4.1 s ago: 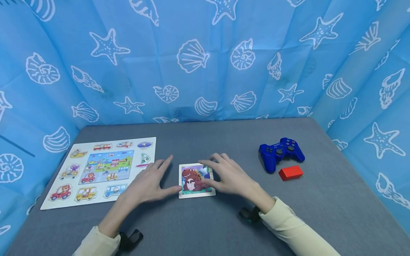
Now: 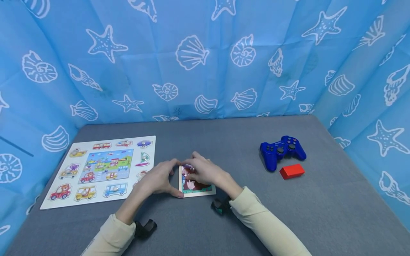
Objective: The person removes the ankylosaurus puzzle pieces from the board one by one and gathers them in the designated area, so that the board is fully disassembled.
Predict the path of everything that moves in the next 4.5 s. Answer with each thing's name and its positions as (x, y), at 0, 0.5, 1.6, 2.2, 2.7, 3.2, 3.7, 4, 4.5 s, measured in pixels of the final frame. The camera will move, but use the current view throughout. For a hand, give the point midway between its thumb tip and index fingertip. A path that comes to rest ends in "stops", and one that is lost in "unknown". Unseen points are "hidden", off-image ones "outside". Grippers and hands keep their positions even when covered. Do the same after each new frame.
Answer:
purple corner puzzle piece with brown tail club: (189, 169) (187, 169) (188, 169) (206, 165) (217, 164) (221, 165) stops
right hand: (187, 171) (186, 170) (189, 168) (208, 165) (220, 165) (223, 165) (218, 164) (211, 163) (194, 167)

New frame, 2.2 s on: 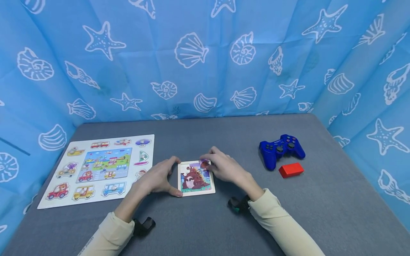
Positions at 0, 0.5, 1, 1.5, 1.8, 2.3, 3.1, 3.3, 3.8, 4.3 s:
purple corner puzzle piece with brown tail club: (205, 164) (217, 163) (220, 164) stops
right hand: (207, 164) (219, 164) (222, 164) (217, 163) (210, 162) (194, 166) (188, 172) stops

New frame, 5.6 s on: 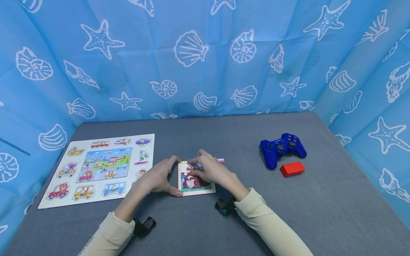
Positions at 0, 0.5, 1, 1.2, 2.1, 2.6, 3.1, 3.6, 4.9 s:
purple edge puzzle piece with brown back spikes: (195, 166) (195, 165) (195, 166) (195, 166) (217, 161) (231, 162) stops
right hand: (193, 168) (194, 167) (195, 168) (194, 167) (217, 162) (234, 162) (234, 162) (231, 160) (205, 174)

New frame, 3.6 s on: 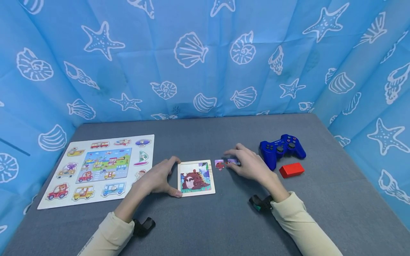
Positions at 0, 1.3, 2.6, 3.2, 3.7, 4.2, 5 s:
right hand: (230, 160) (204, 175) (204, 169) (206, 168) (207, 168) (212, 166) (206, 168)

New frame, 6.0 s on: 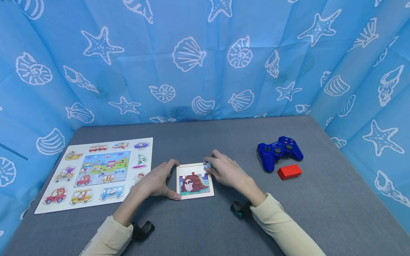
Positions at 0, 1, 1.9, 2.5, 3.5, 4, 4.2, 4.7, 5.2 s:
purple corner puzzle piece with green leaves: (208, 166) (238, 164) (242, 165) stops
right hand: (208, 165) (238, 164) (243, 165) (244, 165) (234, 165) (217, 165) (207, 168) (190, 175) (181, 180)

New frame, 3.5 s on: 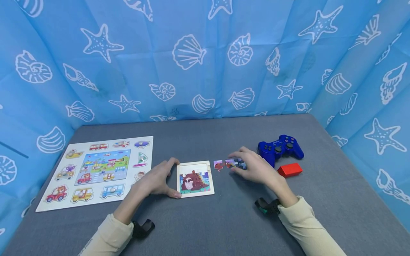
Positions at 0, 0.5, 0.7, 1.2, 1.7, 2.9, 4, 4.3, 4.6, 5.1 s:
edge puzzle piece with part of the dinosaur's head: (184, 179) (184, 179) (184, 179) (184, 179) (184, 177) (185, 177) (186, 177) (193, 173) (202, 173) (218, 173)
right hand: (234, 164) (217, 164) (207, 166) (190, 174) (182, 179) (185, 180) (185, 179) (191, 176) (200, 174) (215, 174)

